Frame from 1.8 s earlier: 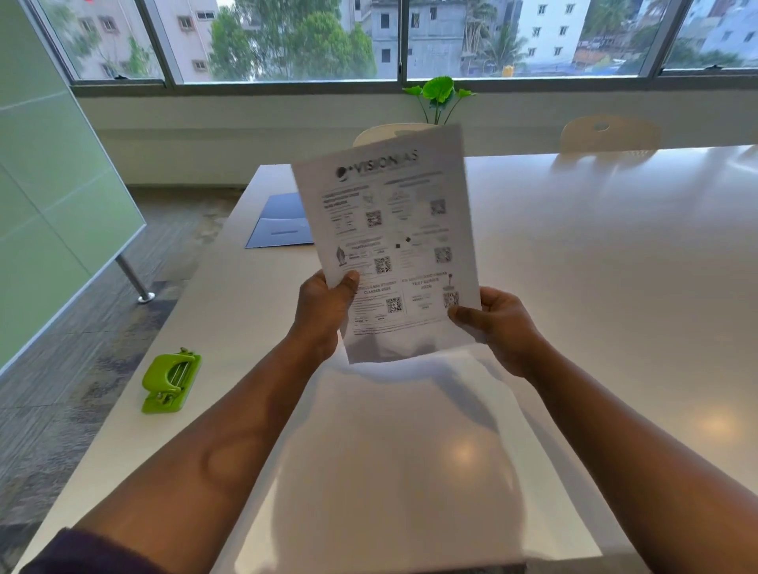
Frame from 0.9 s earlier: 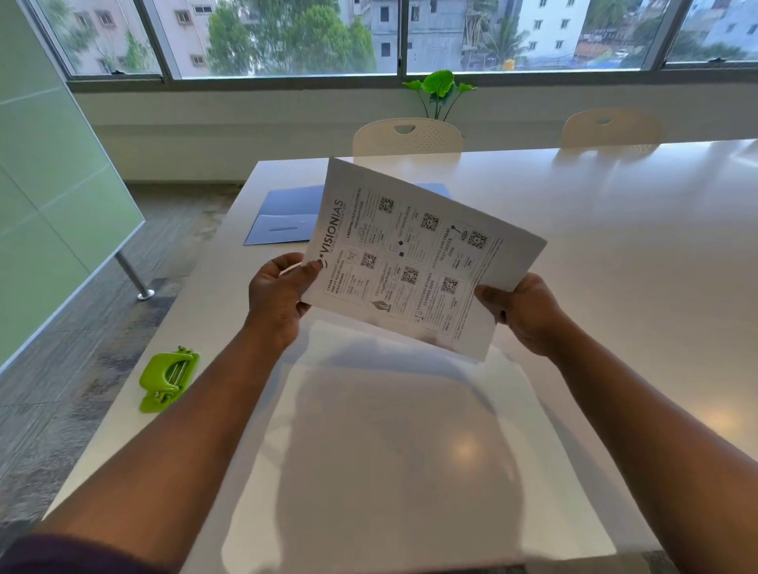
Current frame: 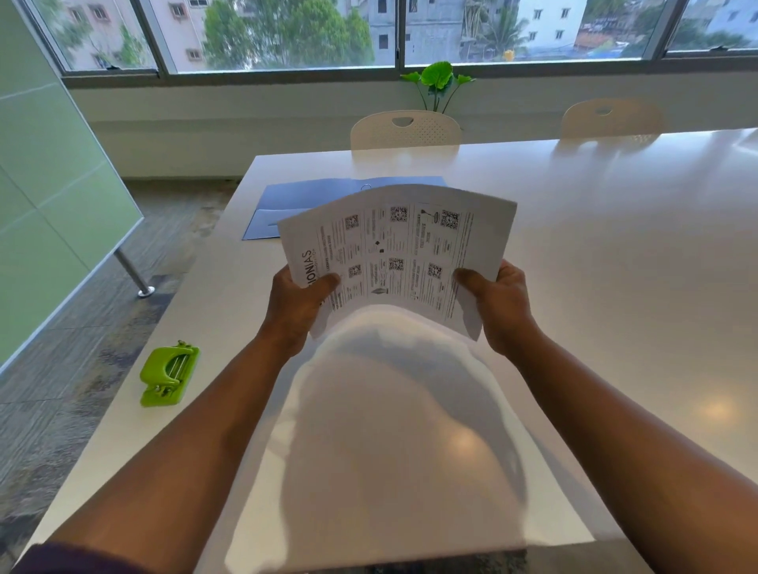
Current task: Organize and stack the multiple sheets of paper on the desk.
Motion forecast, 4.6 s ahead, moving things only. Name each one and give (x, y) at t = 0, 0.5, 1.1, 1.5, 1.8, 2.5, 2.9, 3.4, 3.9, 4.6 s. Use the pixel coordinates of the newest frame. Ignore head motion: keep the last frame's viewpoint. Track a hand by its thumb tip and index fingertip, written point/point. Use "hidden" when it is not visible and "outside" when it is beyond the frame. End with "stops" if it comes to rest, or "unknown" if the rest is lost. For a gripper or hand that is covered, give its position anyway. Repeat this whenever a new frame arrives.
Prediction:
stack of printed paper sheets: (397, 251) (396, 272) (397, 273) (396, 271) (398, 276) (393, 279) (405, 319) (409, 254) (398, 253) (397, 260)
left hand: (334, 280)/(328, 259) (348, 300)/(337, 281) (352, 311)/(338, 289) (353, 314)/(338, 291) (353, 318)/(341, 292) (331, 279)/(331, 270) (353, 283)/(355, 271) (365, 247)/(360, 233) (367, 261)/(364, 242) (368, 268)/(365, 251)
right hand: (457, 278)/(455, 260) (448, 306)/(447, 283) (449, 315)/(450, 288) (449, 320)/(449, 293) (450, 323)/(450, 296) (469, 276)/(484, 247) (435, 301)/(428, 291) (453, 261)/(443, 250) (442, 263)/(433, 251) (428, 279)/(422, 262)

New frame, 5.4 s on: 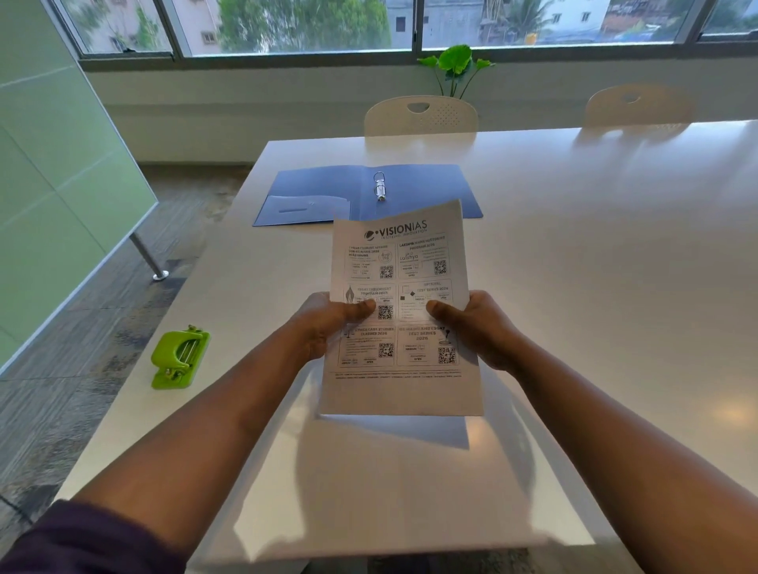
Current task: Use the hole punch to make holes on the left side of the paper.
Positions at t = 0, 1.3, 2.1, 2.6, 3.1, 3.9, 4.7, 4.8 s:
stack of printed paper sheets: (398, 310) (278, 337) (452, 308) (442, 309) (440, 312) stops
green hole punch: (179, 356) (143, 369) (361, 312) (364, 306) (370, 308) stops
left hand: (376, 310)/(369, 304) (171, 332)/(171, 349) (357, 287)/(348, 305) (354, 293)/(348, 324) (363, 297)/(357, 322) stops
right hand: (431, 305)/(426, 307) (310, 328)/(308, 326) (483, 311)/(478, 305) (471, 307)/(466, 302) (466, 308)/(462, 302) stops

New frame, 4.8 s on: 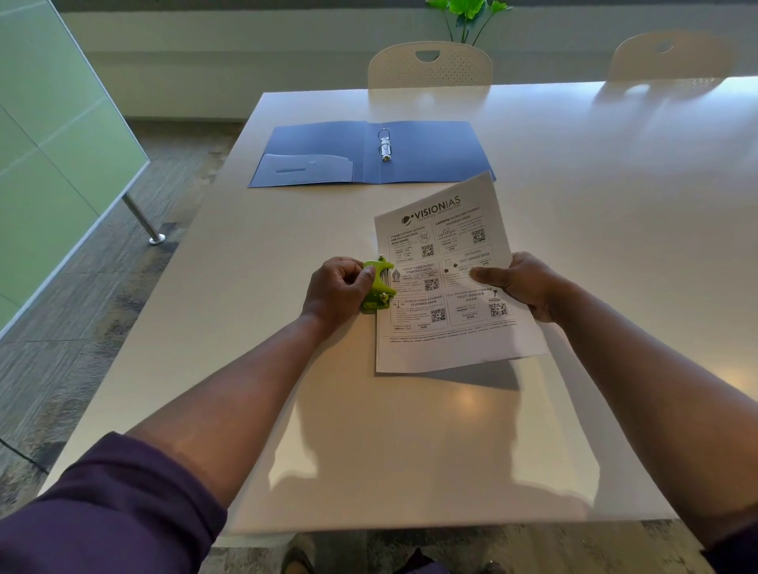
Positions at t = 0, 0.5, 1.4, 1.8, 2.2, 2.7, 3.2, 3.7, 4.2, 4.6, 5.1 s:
stack of printed paper sheets: (444, 282) (444, 280) (444, 277) (444, 279) (445, 280) (445, 282) (446, 282) (445, 283) (451, 281) (451, 281) (476, 284)
left hand: (370, 269)/(366, 290) (370, 270)/(366, 290) (373, 269)/(365, 292) (374, 269)/(365, 292) (379, 276)/(366, 271) (375, 283)/(355, 290) (377, 282)/(356, 297) (382, 277)/(362, 292) (382, 275)/(359, 294) (385, 275)/(363, 288) (387, 277)/(371, 284)
right hand: (473, 278)/(468, 270) (472, 275)/(467, 267) (472, 276)/(466, 267) (472, 277)/(467, 269) (472, 276)/(466, 268) (471, 277)/(468, 272) (472, 275)/(471, 269) (473, 277)/(471, 270) (477, 279)/(474, 271) (478, 278)/(476, 269) (505, 283)/(501, 274)

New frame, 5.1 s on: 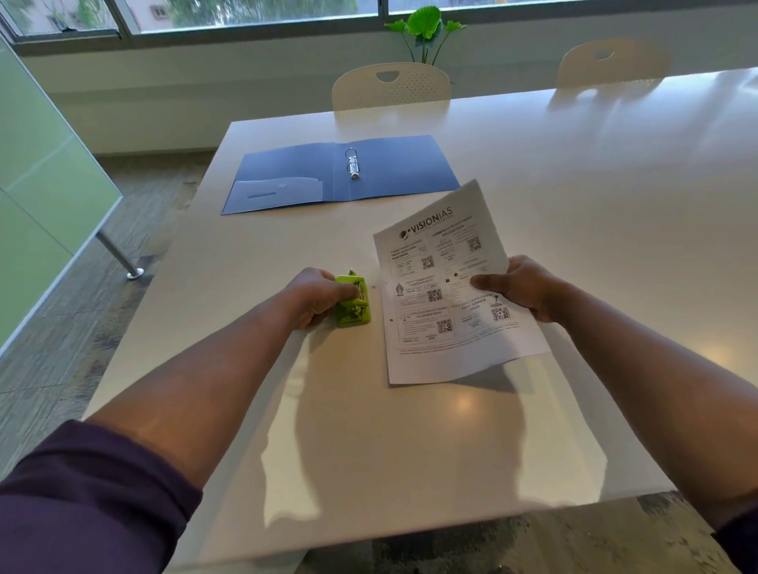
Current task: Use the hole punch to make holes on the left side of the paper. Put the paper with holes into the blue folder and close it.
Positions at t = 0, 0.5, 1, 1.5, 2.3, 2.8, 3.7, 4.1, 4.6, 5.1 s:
stack of printed paper sheets: (448, 289) (463, 286) (511, 287) (553, 298) (561, 300) (569, 303) (600, 296) stops
green hole punch: (352, 299) (353, 297) (353, 297) (353, 297) (353, 297) (353, 297) (353, 297) (353, 297) (349, 299) (300, 303)
left hand: (361, 290)/(346, 298) (370, 255)/(340, 236) (469, 279)/(466, 277) (525, 283)/(519, 278) (545, 285)/(524, 279) (545, 286)/(526, 285) (539, 281)/(528, 281) (469, 255)/(470, 242) (338, 278)/(330, 287) (295, 286)/(288, 298)
right hand: (474, 285)/(470, 277) (498, 285)/(492, 277) (563, 285)/(556, 276) (623, 282)/(627, 274) (635, 283)/(646, 263) (554, 279)/(551, 258) (551, 280)/(545, 263) (512, 273)/(515, 245) (356, 327)/(363, 264) (307, 330)/(314, 271)

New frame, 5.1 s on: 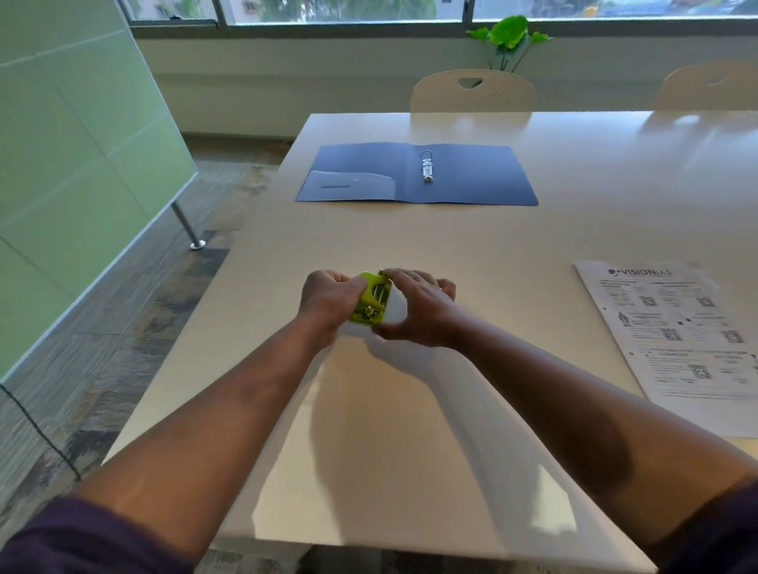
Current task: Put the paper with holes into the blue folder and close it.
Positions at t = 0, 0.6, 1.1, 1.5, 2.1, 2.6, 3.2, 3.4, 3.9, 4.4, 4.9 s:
green hole punch: (370, 298) (210, 323) (210, 325) (205, 321) stops
blue ring binder folder: (413, 173) (413, 173) (413, 173) (413, 173) (413, 173) (413, 173) (416, 177) (418, 186) (420, 203) (424, 229) (427, 266)
left hand: (367, 280)/(359, 292) (195, 309)/(196, 320) (189, 311)/(195, 326) (225, 299)/(215, 285) (396, 262)/(382, 241) (413, 223)/(396, 194) (418, 223)/(400, 204) (420, 236)/(402, 215) (420, 260)/(402, 239) (419, 293)/(404, 280) (416, 338)/(401, 329)
right hand: (373, 326)/(385, 268) (209, 352)/(230, 292) (202, 352)/(227, 292) (258, 316)/(281, 267) (455, 252)/(469, 239) (450, 221)/(473, 201) (489, 197)/(518, 184) (490, 203)/(523, 194) (487, 225)/(525, 220) (526, 233)/(599, 221) (569, 284)/(607, 264)

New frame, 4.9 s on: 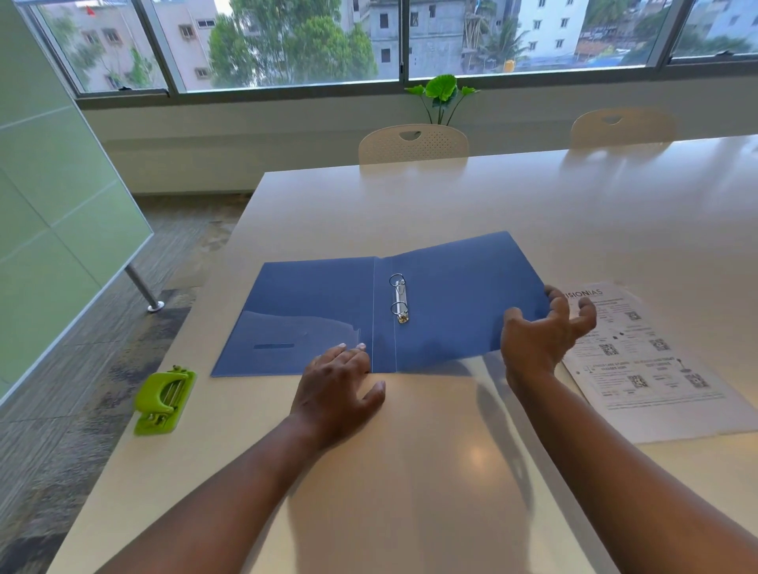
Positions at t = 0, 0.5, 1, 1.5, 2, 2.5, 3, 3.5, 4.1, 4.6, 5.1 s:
blue ring binder folder: (384, 311) (384, 324) (379, 331) (377, 350) (381, 375) (377, 393) stops
left hand: (380, 385)/(365, 377) (377, 399)/(360, 388) (379, 394)/(369, 373) (381, 413)/(372, 403) (394, 401)/(371, 404) (401, 400)/(382, 353) (398, 394)/(382, 358) (402, 390)/(385, 354) (402, 389)/(385, 353) (399, 389)/(398, 353) (403, 394)/(404, 357)
right hand: (513, 315)/(543, 293) (492, 355)/(531, 334) (476, 355)/(506, 332) (397, 365)/(400, 337) (398, 376)/(410, 381) (401, 392)/(403, 393) (400, 389)/(408, 381) (404, 384)/(413, 375) (403, 388)/(417, 333) (410, 384)/(406, 367) (405, 389)/(404, 382)

